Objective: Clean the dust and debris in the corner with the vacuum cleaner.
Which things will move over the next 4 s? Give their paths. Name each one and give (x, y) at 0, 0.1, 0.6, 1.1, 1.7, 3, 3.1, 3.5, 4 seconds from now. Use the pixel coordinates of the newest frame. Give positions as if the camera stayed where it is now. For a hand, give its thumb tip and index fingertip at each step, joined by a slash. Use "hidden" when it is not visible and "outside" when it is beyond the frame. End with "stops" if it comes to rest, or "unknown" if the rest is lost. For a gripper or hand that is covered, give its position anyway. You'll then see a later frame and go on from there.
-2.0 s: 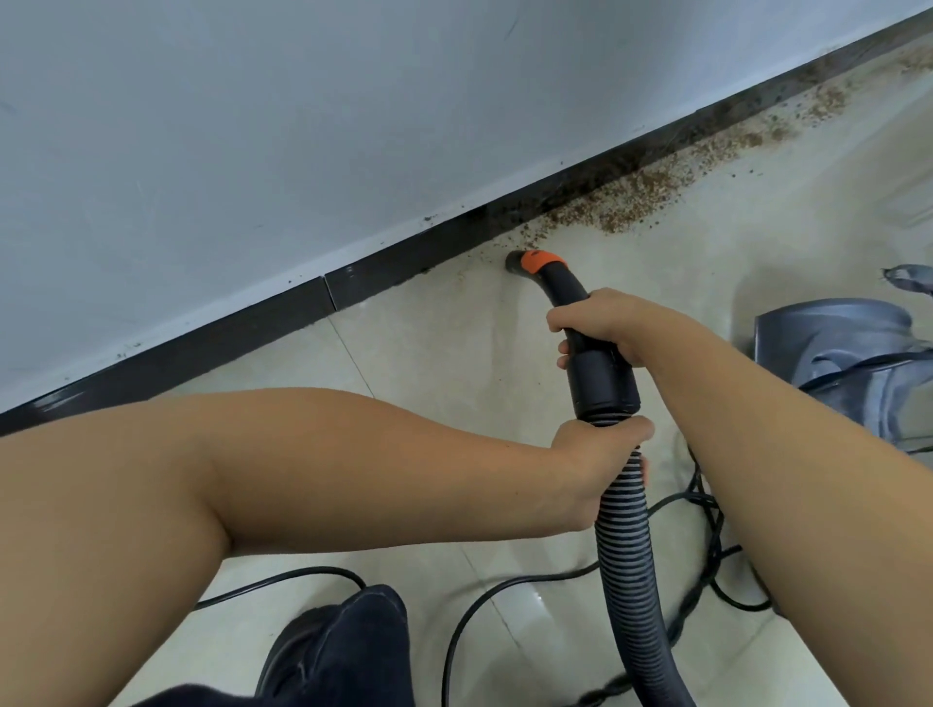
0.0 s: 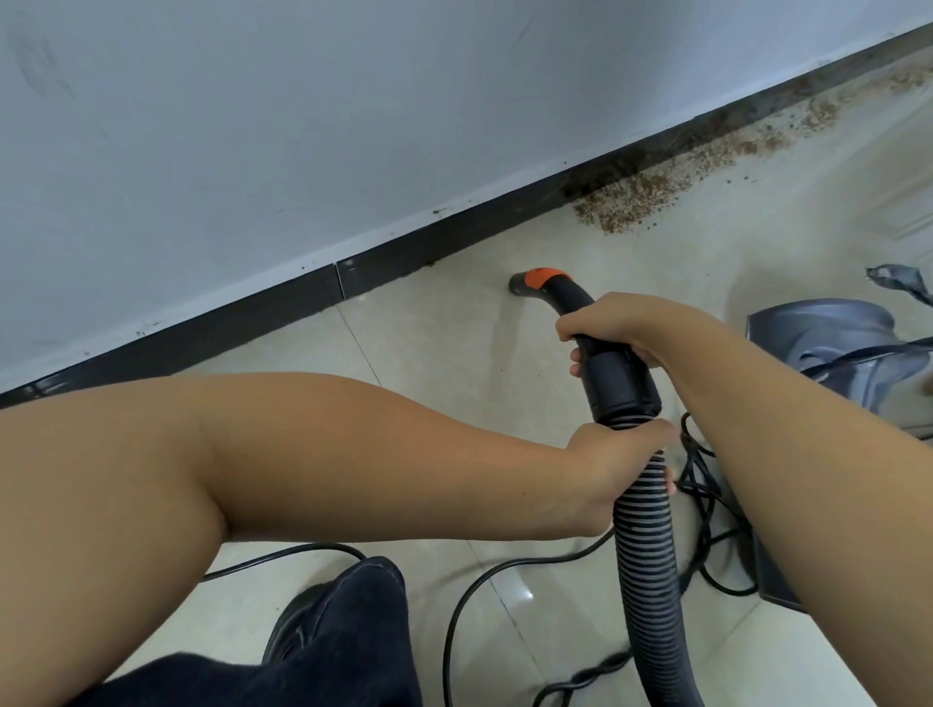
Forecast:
black vacuum hose with orange-collared nozzle: (621, 391) (603, 385) (674, 347) (694, 296) (674, 337) (677, 293) (673, 298) (652, 324) (652, 290)
left hand: (664, 425)/(655, 451) (646, 416)/(634, 440) (708, 385)/(693, 394) (720, 326)/(704, 335) (706, 370)/(693, 380) (703, 319)/(690, 325) (701, 326)/(688, 332) (685, 354)/(670, 361) (680, 324)/(666, 330)
right hand: (561, 340)/(571, 335) (552, 332)/(562, 326) (644, 299)/(652, 295) (673, 256)/(685, 254) (635, 287)/(644, 284) (652, 249)/(664, 248) (647, 253)/(658, 252) (618, 273)/(627, 271) (630, 246)/(640, 246)

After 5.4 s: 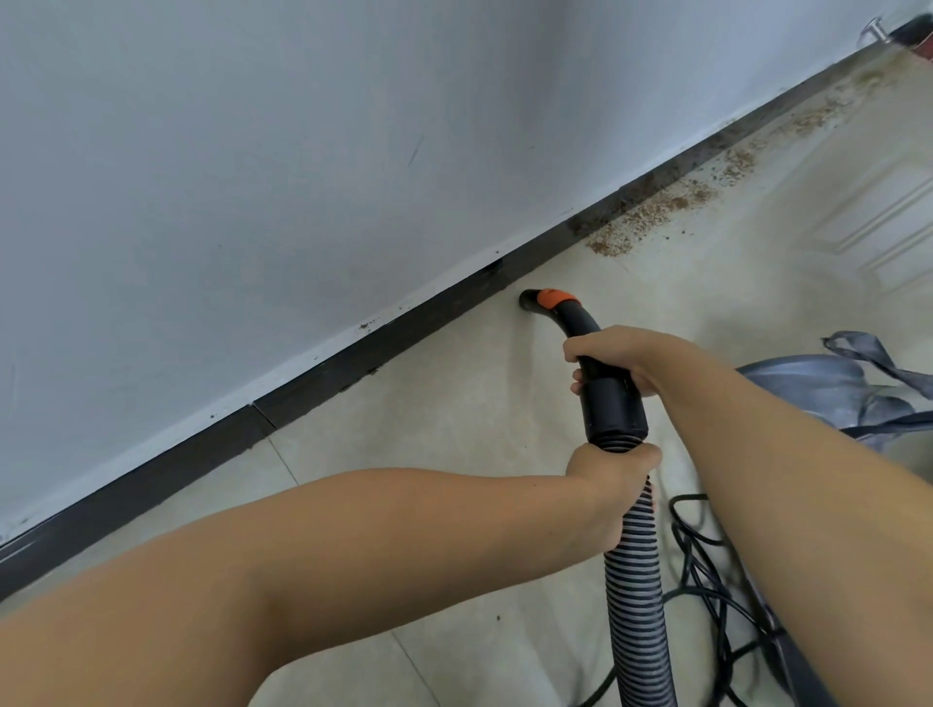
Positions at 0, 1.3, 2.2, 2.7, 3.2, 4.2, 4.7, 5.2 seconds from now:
black vacuum hose with orange-collared nozzle: (614, 413) (655, 358) (622, 439) (655, 488) (683, 503) hidden hidden hidden
left hand: (651, 446)/(644, 460) (685, 393)/(670, 400) (666, 488)/(654, 497) (714, 552)/(697, 564) (746, 557)/(734, 570) unknown
right hand: (564, 364)/(573, 360) (636, 319)/(647, 313) (580, 382)/(587, 374) (626, 423)/(635, 419) (642, 432)/(645, 431) unknown

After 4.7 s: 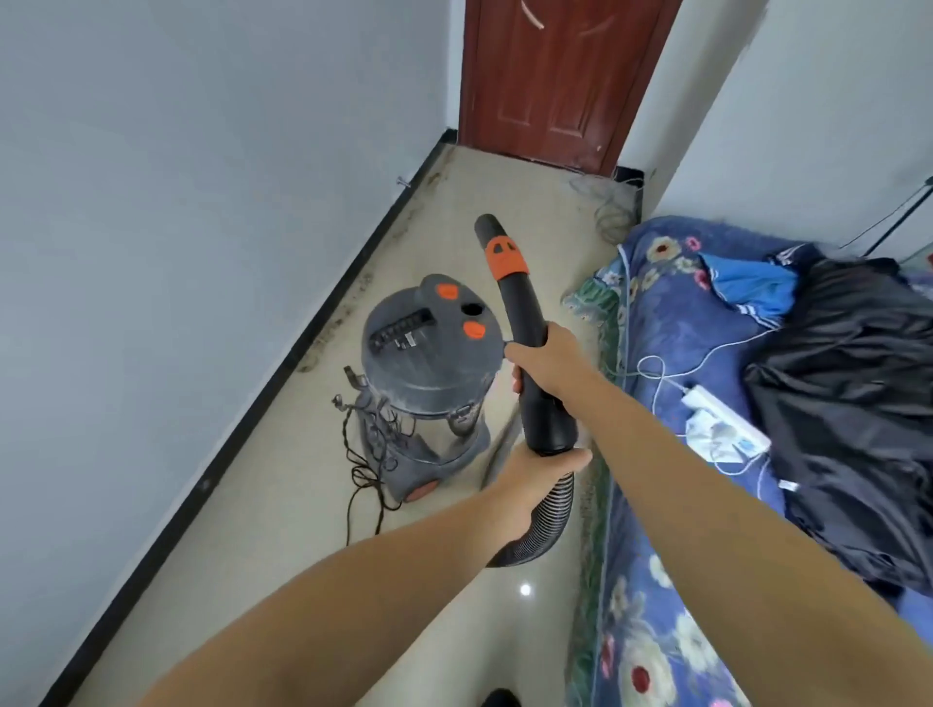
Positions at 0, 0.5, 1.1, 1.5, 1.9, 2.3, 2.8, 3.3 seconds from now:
black vacuum hose with orange-collared nozzle: (548, 423) (666, 284) (688, 142) (614, 112) (548, 95) (510, 105) (468, 128) (418, 193)
left hand: (587, 457)/(578, 446) (698, 319)/(692, 313) (718, 157)/(711, 162) (636, 123)/(630, 130) (571, 105)/(567, 109) (529, 104)/(525, 110) (486, 125)/(482, 130) (433, 181)/(423, 198)
right hand: (511, 355)/(516, 347) (631, 224)/(639, 216) (663, 101)/(662, 103) (587, 76)/(589, 74) (520, 72)/(520, 71) (481, 97)/(481, 96) (440, 122)/(440, 124) (393, 196)/(393, 196)

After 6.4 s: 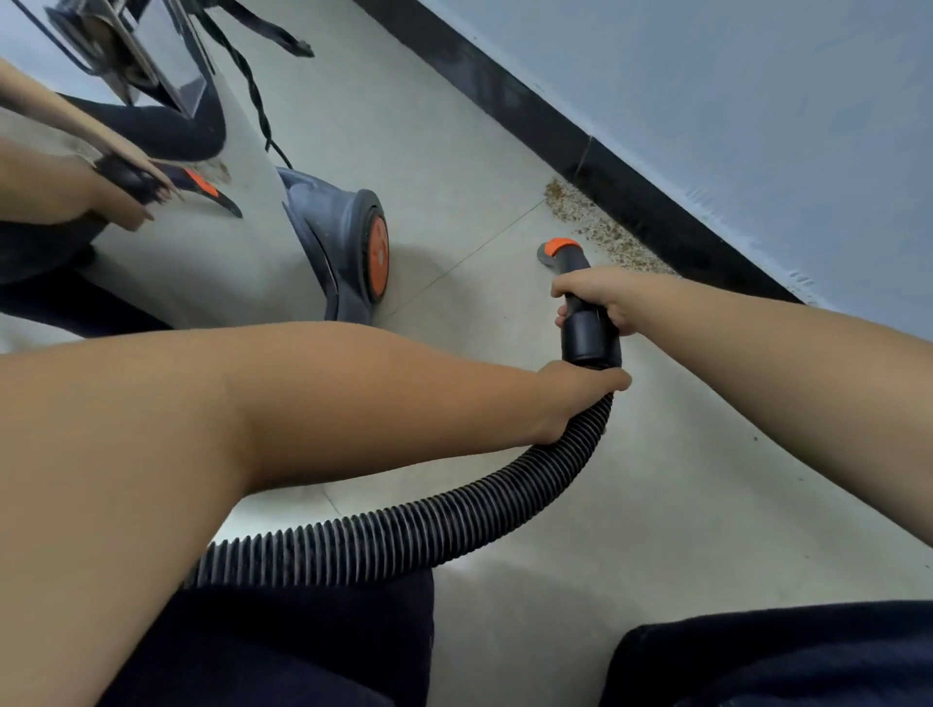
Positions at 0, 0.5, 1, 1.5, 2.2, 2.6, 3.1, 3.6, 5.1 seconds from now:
black vacuum hose with orange-collared nozzle: (590, 340) (651, 362) (599, 335) (627, 341) (561, 309) (605, 321) (589, 299) (588, 285) (609, 335)
right hand: (550, 300)/(563, 299) (623, 314)/(637, 313) (572, 286)/(580, 284) (604, 289)/(615, 287) (538, 260)/(546, 259) (586, 269)/(595, 269) (570, 249)/(578, 248) (563, 238)/(567, 240) (553, 296)/(560, 294)

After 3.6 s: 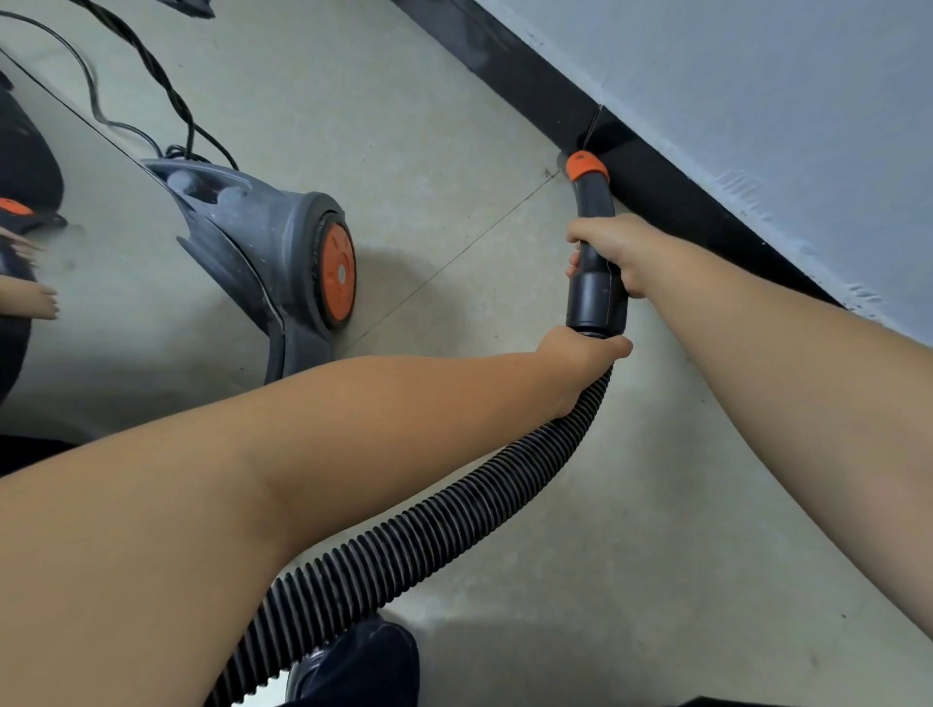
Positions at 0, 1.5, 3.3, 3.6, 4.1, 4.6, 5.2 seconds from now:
black vacuum hose with orange-collared nozzle: (596, 305) (623, 375) (673, 626) (689, 649) outside (673, 589) (709, 592)
right hand: (565, 244)/(571, 243) (553, 327)/(562, 322) (672, 513)/(683, 516) (692, 532)/(701, 538) (737, 604)/(744, 611) (669, 482)/(678, 482) (711, 487)/(716, 491)

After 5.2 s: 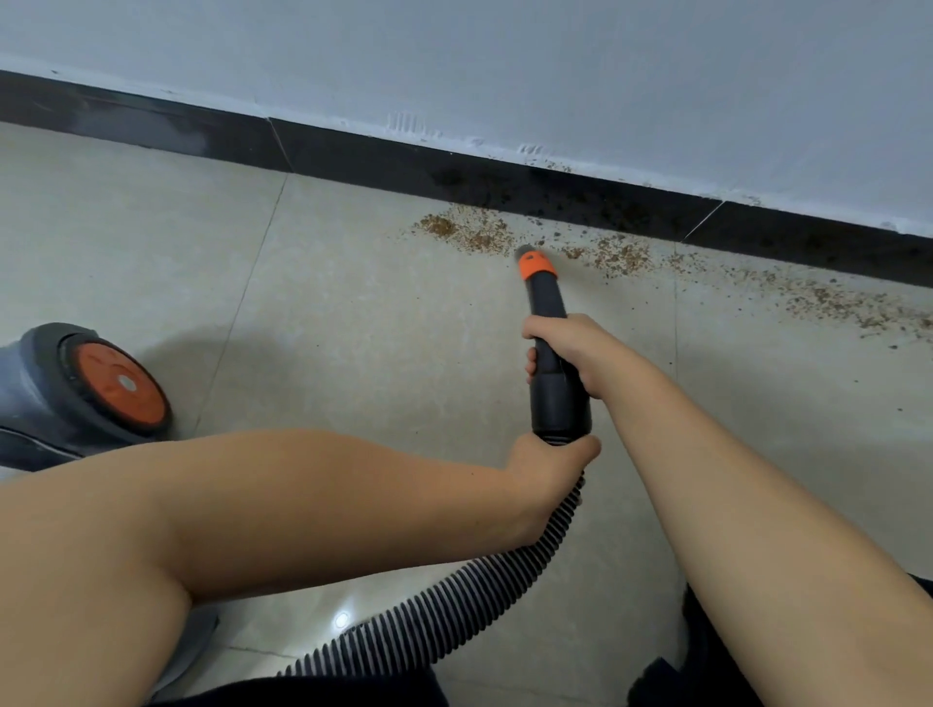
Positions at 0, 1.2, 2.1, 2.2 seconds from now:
black vacuum hose with orange-collared nozzle: (560, 407) (502, 380) (474, 365) (463, 357)
left hand: (595, 441)/(580, 456) (538, 404)/(529, 422) (510, 395)/(499, 400) (500, 386)/(491, 393)
right hand: (520, 339)/(527, 339) (456, 320)/(464, 318) (429, 307)/(436, 304) (418, 302)/(425, 299)

